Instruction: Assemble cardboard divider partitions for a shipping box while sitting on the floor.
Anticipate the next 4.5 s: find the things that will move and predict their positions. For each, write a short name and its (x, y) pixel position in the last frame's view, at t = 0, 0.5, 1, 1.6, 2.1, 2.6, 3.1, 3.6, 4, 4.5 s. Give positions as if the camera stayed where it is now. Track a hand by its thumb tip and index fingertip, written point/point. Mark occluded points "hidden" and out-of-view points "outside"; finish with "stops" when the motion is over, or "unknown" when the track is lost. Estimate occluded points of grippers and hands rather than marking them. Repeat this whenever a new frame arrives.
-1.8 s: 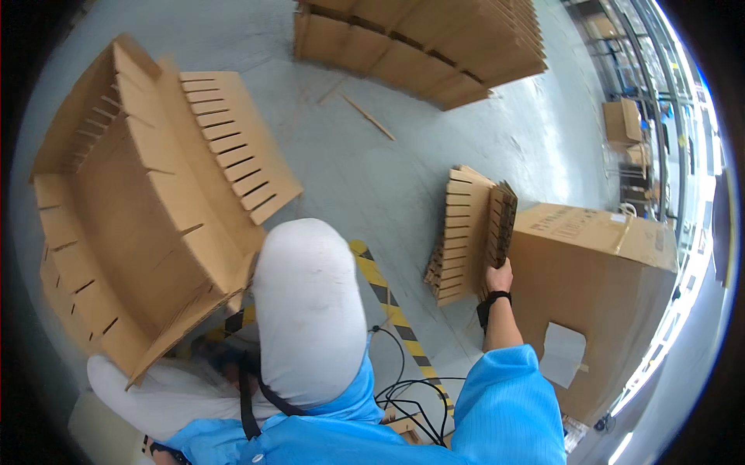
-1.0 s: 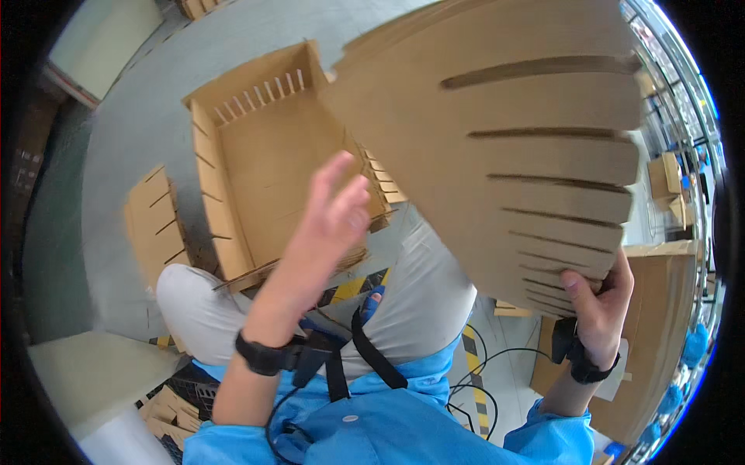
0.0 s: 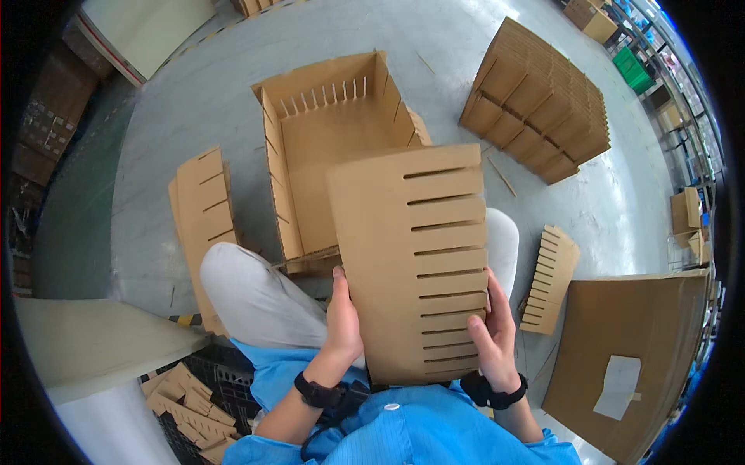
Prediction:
stack of slotted cardboard dividers: (410, 262) (365, 201) (321, 117) (332, 110) (326, 113) stops
single slotted cardboard divider: hidden (477, 233) (491, 255) (474, 264) (480, 205) (351, 126) (342, 167) (345, 175) (345, 176) (350, 172)
left hand: (336, 267)/(369, 258) (348, 254)/(349, 239) (311, 65)/(308, 70) (325, 74)/(318, 71) (326, 150)/(320, 137) (235, 222)/(244, 203) (246, 214)/(249, 205) (254, 218)/(255, 214) (257, 217)/(258, 214) (260, 219)/(260, 220)
right hand: (469, 321)/(485, 270) (538, 263)/(523, 244) (525, 284)/(519, 280) (513, 285)/(506, 285) (525, 232)/(517, 222) (506, 160)/(492, 142) (451, 161)/(447, 152) (447, 158)/(447, 143) (468, 123)/(448, 132) (462, 117)/(444, 133)

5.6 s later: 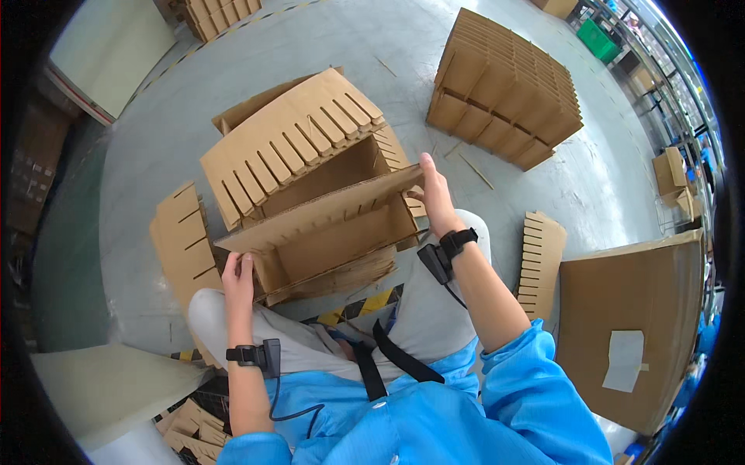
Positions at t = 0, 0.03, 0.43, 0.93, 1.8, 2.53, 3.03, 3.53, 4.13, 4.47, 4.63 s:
left hand: (246, 256)/(250, 258) (246, 257)/(249, 259) (243, 259)/(248, 259) (207, 244)/(222, 234) (212, 248)/(221, 238) (209, 252)/(223, 240) (209, 252)/(230, 242) stops

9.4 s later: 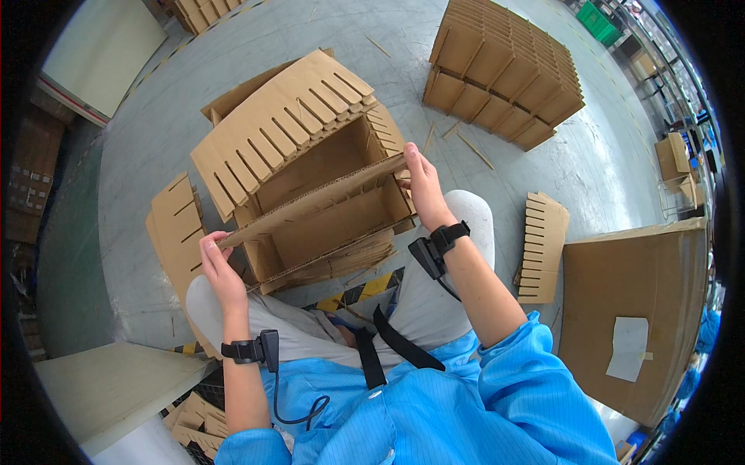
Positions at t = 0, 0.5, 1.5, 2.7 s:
left hand: (206, 242)/(225, 237) (206, 241)/(223, 236) (210, 236)/(226, 230) (251, 266)/(247, 253)
right hand: (411, 146)/(394, 149) (409, 145)/(394, 150) (414, 147)/(395, 159) (402, 125)/(404, 137)

